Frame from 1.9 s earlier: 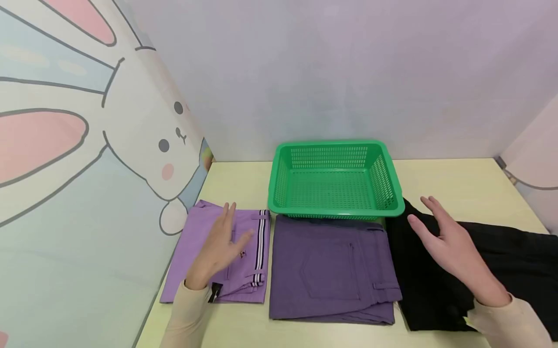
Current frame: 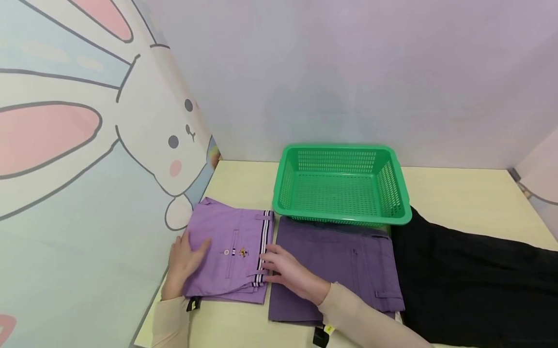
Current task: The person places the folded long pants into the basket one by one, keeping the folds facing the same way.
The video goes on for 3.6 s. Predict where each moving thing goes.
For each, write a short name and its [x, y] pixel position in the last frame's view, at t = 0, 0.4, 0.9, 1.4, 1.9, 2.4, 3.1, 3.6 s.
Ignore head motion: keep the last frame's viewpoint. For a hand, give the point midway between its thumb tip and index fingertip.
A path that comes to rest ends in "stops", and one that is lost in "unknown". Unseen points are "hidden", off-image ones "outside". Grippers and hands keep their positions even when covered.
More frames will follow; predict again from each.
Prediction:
light purple folded pants: [225, 251] [225, 251] [224, 251] [223, 251] [218, 244] [216, 233] [252, 204] [298, 192]
left hand: [194, 238] [186, 240] [178, 248] [178, 248] [173, 245] [163, 234] [203, 202] [249, 189]
right hand: [263, 253] [267, 249] [257, 262] [254, 264] [250, 254] [256, 236] [305, 195] [351, 182]

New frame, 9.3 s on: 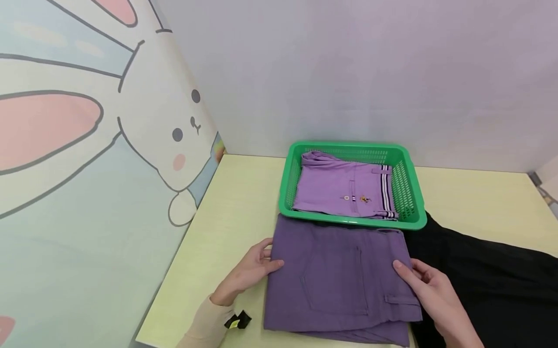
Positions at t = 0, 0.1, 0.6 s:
dark purple folded pants: [340, 278] [341, 278] [350, 272]
left hand: [284, 254] [282, 253] [280, 243]
right hand: [399, 263] [401, 261] [416, 251]

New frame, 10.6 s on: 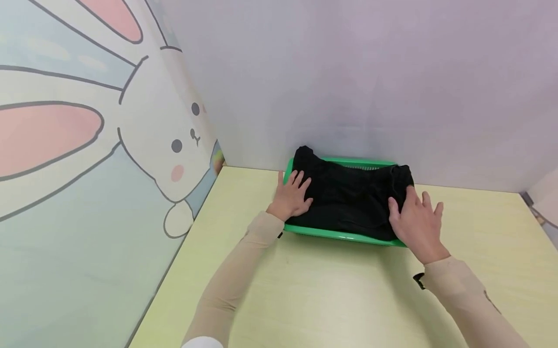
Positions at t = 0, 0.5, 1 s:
right hand: [406, 193] [388, 191] unknown

